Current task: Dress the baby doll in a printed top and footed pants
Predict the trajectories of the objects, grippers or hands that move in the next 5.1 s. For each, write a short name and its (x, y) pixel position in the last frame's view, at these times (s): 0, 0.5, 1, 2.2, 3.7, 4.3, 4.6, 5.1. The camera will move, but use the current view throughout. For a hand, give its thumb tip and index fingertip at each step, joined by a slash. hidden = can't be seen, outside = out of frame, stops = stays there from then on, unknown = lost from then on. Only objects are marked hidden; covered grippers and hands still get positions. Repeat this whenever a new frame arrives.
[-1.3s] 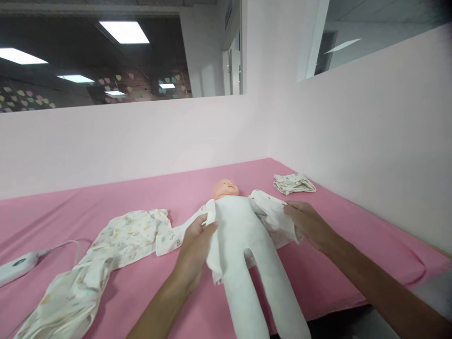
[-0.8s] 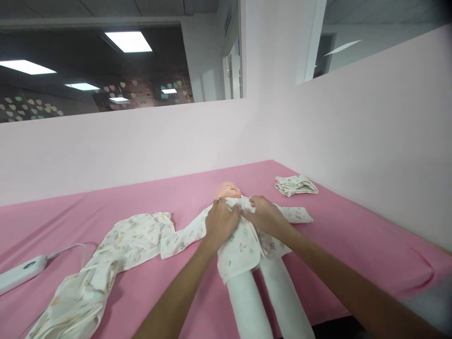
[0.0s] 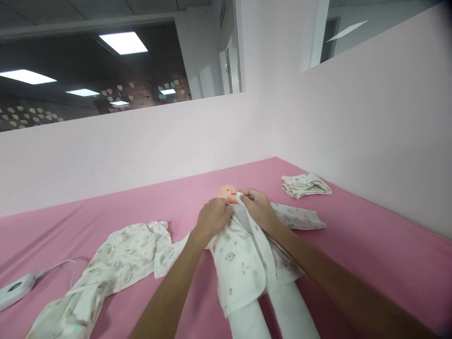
left hand: (227, 212)/(226, 218) (222, 202)/(224, 213) (231, 203)/(230, 208) (228, 204)/(222, 212) (230, 215)/(229, 217) (229, 217)/(230, 223) (228, 211)/(229, 218) (231, 209)/(231, 217)
right hand: (241, 194)/(240, 200) (238, 199)/(238, 204) (239, 201)/(238, 205) (237, 209)/(230, 204) (243, 206)/(241, 209) (245, 213)/(243, 217) (245, 210)/(247, 216) (245, 209)/(245, 213)

